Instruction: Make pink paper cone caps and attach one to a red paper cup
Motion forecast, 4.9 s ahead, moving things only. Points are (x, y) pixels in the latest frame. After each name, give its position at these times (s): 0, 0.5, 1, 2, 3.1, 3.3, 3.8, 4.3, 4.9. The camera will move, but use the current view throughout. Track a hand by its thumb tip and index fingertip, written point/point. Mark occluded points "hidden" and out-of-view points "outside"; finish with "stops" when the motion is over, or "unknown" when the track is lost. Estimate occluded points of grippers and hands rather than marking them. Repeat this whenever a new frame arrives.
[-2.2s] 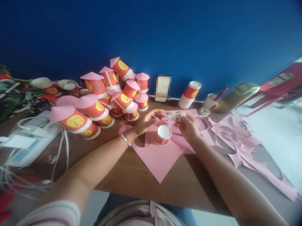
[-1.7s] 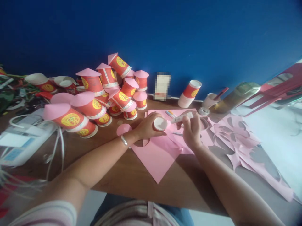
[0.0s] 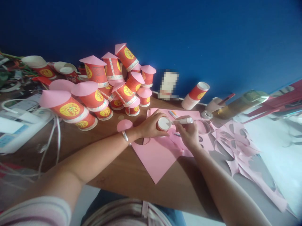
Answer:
left hand: (169, 136)/(167, 121) (169, 135)/(165, 118) (168, 133)/(168, 119) (169, 136)/(167, 119) (168, 130)/(168, 119) (167, 130)/(168, 116) (165, 131)/(169, 118) (166, 131)/(165, 117) (168, 132)/(168, 119)

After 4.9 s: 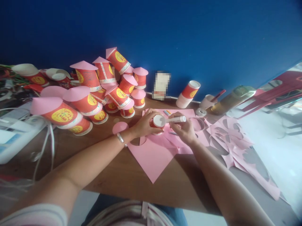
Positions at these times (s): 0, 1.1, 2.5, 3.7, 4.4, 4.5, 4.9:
white glue tube: (177, 119) (177, 119) (179, 116) (175, 122) (176, 124) (175, 124) (173, 126)
right hand: (170, 123)/(169, 121) (170, 123)/(170, 121) (173, 118)/(173, 118) (168, 123)/(169, 122) (170, 124)/(170, 123) (169, 124)/(169, 124) (168, 127)/(168, 125)

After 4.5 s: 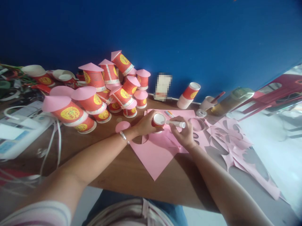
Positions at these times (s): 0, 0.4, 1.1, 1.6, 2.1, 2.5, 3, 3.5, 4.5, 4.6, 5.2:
red paper cup: (159, 121) (159, 121) (158, 126) (162, 127) stops
white glue tube: (176, 124) (175, 125) (184, 118) (161, 132) (158, 132) (157, 133) (159, 133) (159, 132) (180, 117) (181, 117) (176, 117)
left hand: (163, 128)/(160, 118) (166, 130)/(159, 117) (164, 126)/(161, 109) (161, 135)/(158, 130) (158, 137)/(153, 132) (157, 137)/(148, 135) (151, 138)/(147, 130) (125, 131)/(129, 124) (160, 118)/(159, 116) (163, 120)/(163, 117) (168, 112)/(165, 110)
right hand: (171, 124)/(171, 123) (170, 126)/(170, 125) (182, 117)/(181, 118) (171, 130)/(166, 141) (164, 136)/(163, 133) (162, 138)/(163, 135) (163, 138)/(163, 135) (164, 137)/(163, 135) (183, 121)/(181, 122) (184, 120)/(182, 122) (180, 121)/(179, 121)

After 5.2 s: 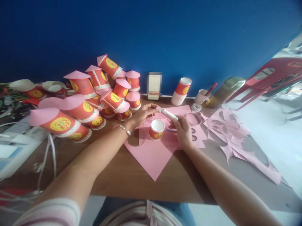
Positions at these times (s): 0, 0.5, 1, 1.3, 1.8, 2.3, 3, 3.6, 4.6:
white glue tube: (169, 114) (168, 117) (173, 117) (173, 120) (170, 118) stops
pink paper cone cap: (116, 135) (116, 135) (116, 135) (116, 135) (117, 132) (120, 136) (118, 139) (117, 141) (150, 130)
left hand: (161, 110)/(159, 109) (162, 116)/(160, 113) (136, 126)/(137, 120) (130, 138)/(133, 133) (120, 136)/(120, 126) (119, 139)/(118, 133) (120, 142)/(118, 137) (119, 144)/(120, 138) (161, 126)/(159, 109)
right hand: (174, 118)/(174, 118) (171, 121)/(171, 120) (178, 120)/(177, 117) (174, 123)/(173, 119) (173, 123)/(172, 119) (173, 123)/(171, 120) (172, 124)/(170, 121) (172, 125)/(170, 122) (160, 123)/(164, 129)

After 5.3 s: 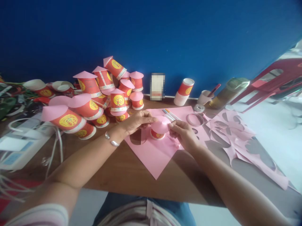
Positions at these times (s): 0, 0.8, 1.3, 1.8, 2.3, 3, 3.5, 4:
left hand: (158, 120)/(150, 122) (159, 121)/(153, 124) (160, 121)/(152, 124) (158, 120)/(151, 124) (157, 120)/(150, 124) (156, 118)/(151, 124) (159, 118)/(155, 121) (157, 121)/(161, 117)
right hand: (168, 124)/(172, 132) (167, 124)/(169, 130) (166, 124)/(168, 131) (166, 124)/(168, 131) (165, 124)/(168, 131) (166, 124)/(168, 131) (165, 124)/(167, 131) (164, 127)/(162, 118)

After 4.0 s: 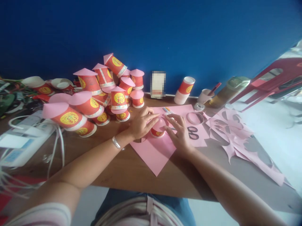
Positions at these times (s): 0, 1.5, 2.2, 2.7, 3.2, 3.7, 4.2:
left hand: (158, 120)/(162, 115) (159, 122)/(163, 116) (158, 125)/(161, 117) (159, 127)/(163, 115) (160, 129)/(163, 117) (166, 132)/(169, 108) (165, 132)/(171, 112)
right hand: (165, 125)/(163, 116) (162, 128)/(160, 116) (161, 125)/(158, 116) (163, 126)/(161, 115) (162, 127)/(160, 116) (175, 120)/(175, 109) (173, 122)/(175, 110)

